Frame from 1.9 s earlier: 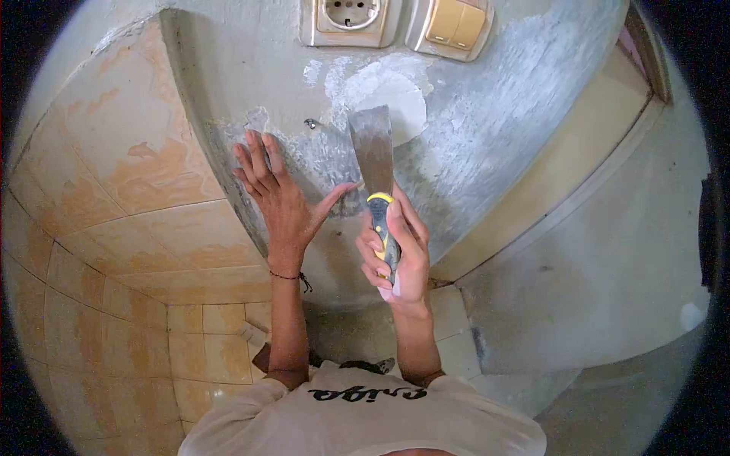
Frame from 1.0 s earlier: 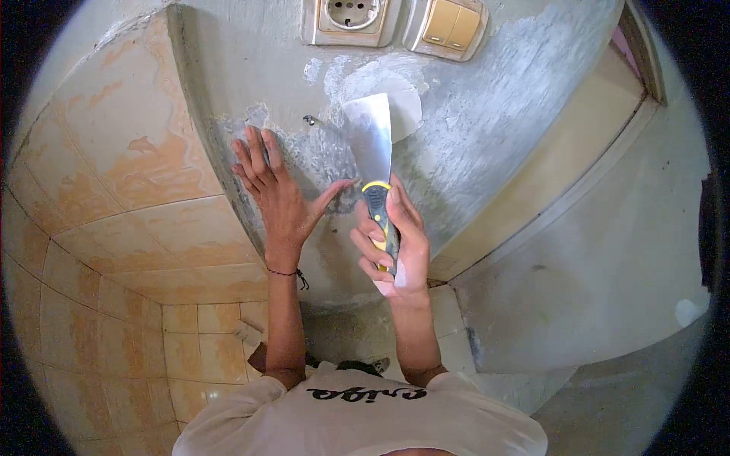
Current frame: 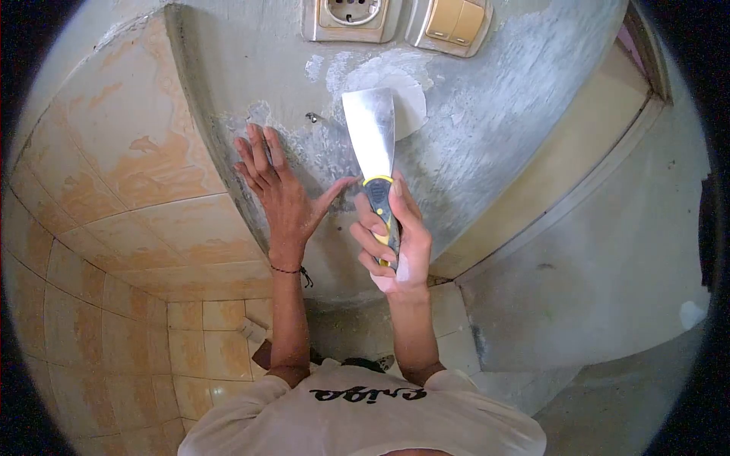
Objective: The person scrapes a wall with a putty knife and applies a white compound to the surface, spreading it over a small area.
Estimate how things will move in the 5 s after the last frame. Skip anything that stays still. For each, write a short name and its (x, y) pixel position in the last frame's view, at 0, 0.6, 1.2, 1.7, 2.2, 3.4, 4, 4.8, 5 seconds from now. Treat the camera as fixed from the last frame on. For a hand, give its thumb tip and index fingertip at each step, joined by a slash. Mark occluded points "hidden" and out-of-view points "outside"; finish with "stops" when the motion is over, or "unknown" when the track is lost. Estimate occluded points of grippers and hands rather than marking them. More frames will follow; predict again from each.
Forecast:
putty knife with gray and yellow handle: (378, 177) (379, 178) (377, 177) (378, 183) (383, 178) (385, 182) (394, 184) (355, 199) (353, 199)
right hand: (403, 181)/(371, 158) (402, 184)/(374, 167) (406, 186)/(371, 162) (402, 190)/(373, 164) (405, 181)/(376, 155) (408, 189)/(378, 166) (414, 187)/(394, 207) (376, 206)/(354, 177) (371, 205)/(348, 179)

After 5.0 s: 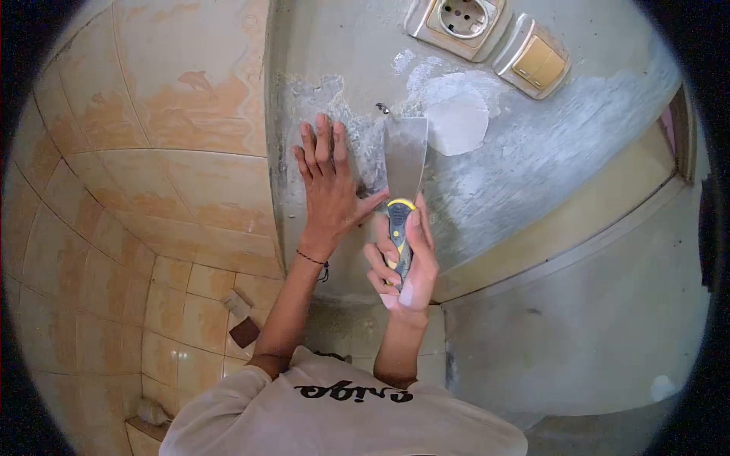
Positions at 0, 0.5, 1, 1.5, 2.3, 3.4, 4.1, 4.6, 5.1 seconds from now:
putty knife with gray and yellow handle: (401, 201) (401, 197) (397, 200) (400, 200) (401, 199) (419, 196) (415, 198) stops
right hand: (418, 210)/(401, 179) (419, 207)/(391, 187) (415, 208)/(393, 183) (417, 210)/(396, 184) (418, 208)/(393, 187) (436, 205)/(415, 178) (434, 208)/(408, 181) (429, 205)/(403, 174) (427, 210)/(408, 179)

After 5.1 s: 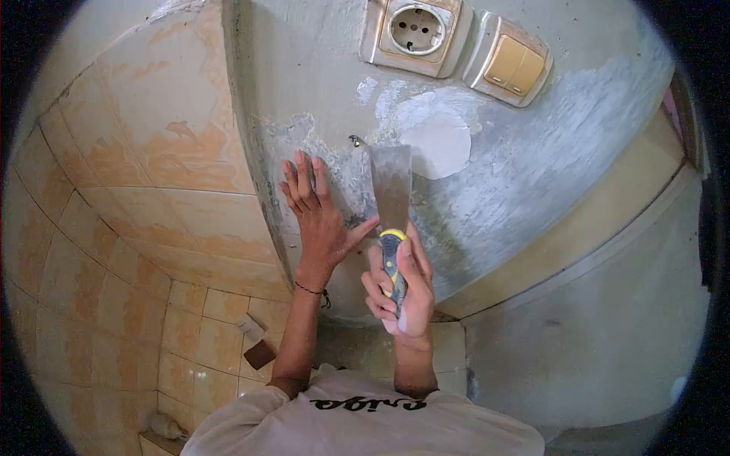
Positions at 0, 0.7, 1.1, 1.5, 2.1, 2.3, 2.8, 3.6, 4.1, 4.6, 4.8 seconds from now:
right hand: (408, 239)/(390, 209) (408, 238)/(390, 207) (409, 235)/(390, 211) (409, 239)/(389, 211) (414, 242)/(393, 219) (411, 241)/(391, 218) (410, 241)/(386, 218) (419, 238)/(386, 221) (410, 241)/(388, 221) (411, 239)/(387, 229) (408, 240)/(386, 217)

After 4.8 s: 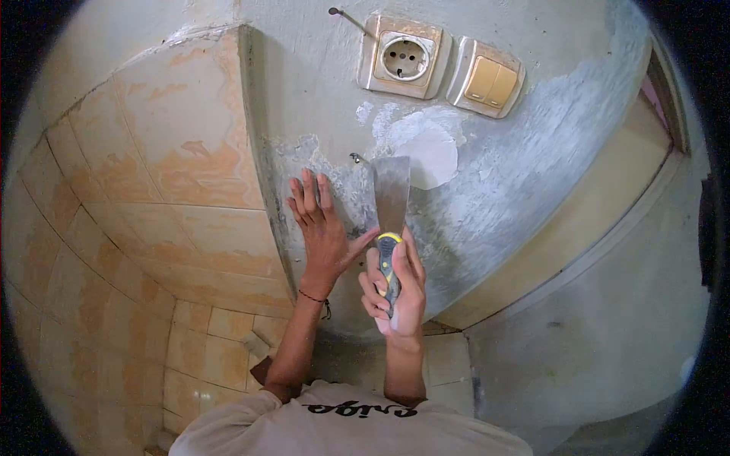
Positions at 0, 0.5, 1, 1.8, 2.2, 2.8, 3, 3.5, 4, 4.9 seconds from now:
putty knife with gray and yellow handle: (390, 234) (392, 229) (393, 229) (392, 235) (392, 225) (382, 243) (363, 248) (351, 222) stops
right hand: (405, 243)/(385, 224) (408, 237)/(387, 212) (409, 237)/(385, 214) (407, 244)/(387, 219) (408, 237)/(386, 215) (396, 250)/(374, 237) (376, 256)/(353, 243) (367, 230)/(359, 194) (358, 233)/(343, 209) (361, 231)/(349, 200)

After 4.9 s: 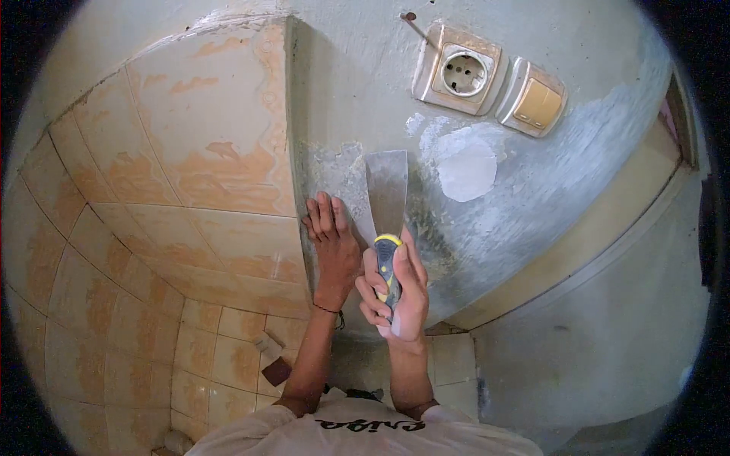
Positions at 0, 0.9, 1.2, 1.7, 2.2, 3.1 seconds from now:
left hand: (347, 227)/(334, 198) (362, 226)/(333, 197) (351, 224)/(334, 198) (369, 227)/(334, 198) (373, 228)/(335, 198) (376, 232)/(334, 198)
right hand: (406, 245)/(391, 212) (401, 239)/(387, 204) (397, 240)/(393, 202) (395, 235)/(394, 196) (387, 240)/(390, 201) (399, 245)/(399, 206)

